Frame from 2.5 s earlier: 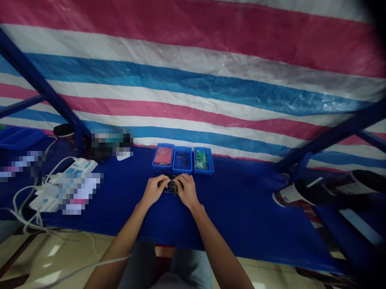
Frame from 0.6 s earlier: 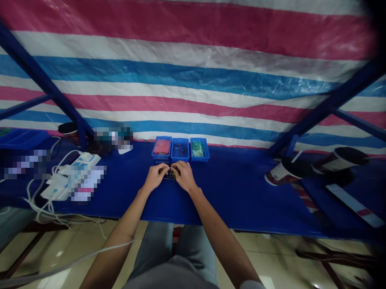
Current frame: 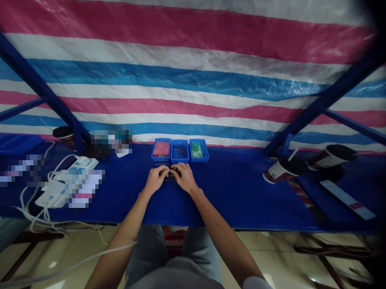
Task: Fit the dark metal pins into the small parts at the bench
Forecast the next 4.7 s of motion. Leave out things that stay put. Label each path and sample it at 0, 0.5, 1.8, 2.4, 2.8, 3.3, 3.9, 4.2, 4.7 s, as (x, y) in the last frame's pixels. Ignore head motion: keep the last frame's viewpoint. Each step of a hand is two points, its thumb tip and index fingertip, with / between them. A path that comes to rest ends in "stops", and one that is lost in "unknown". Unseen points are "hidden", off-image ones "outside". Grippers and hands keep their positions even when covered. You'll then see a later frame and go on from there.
dark metal pin: hidden hidden hidden hidden (182, 168) (170, 169) stops
right hand: (172, 170)/(170, 170) (172, 170)/(172, 170) (192, 165)/(190, 166) (193, 172)/(190, 174) (185, 167)/(182, 168) (172, 172)/(167, 168) (175, 169)/(171, 165) (173, 170)/(173, 171) (174, 170)/(170, 170)

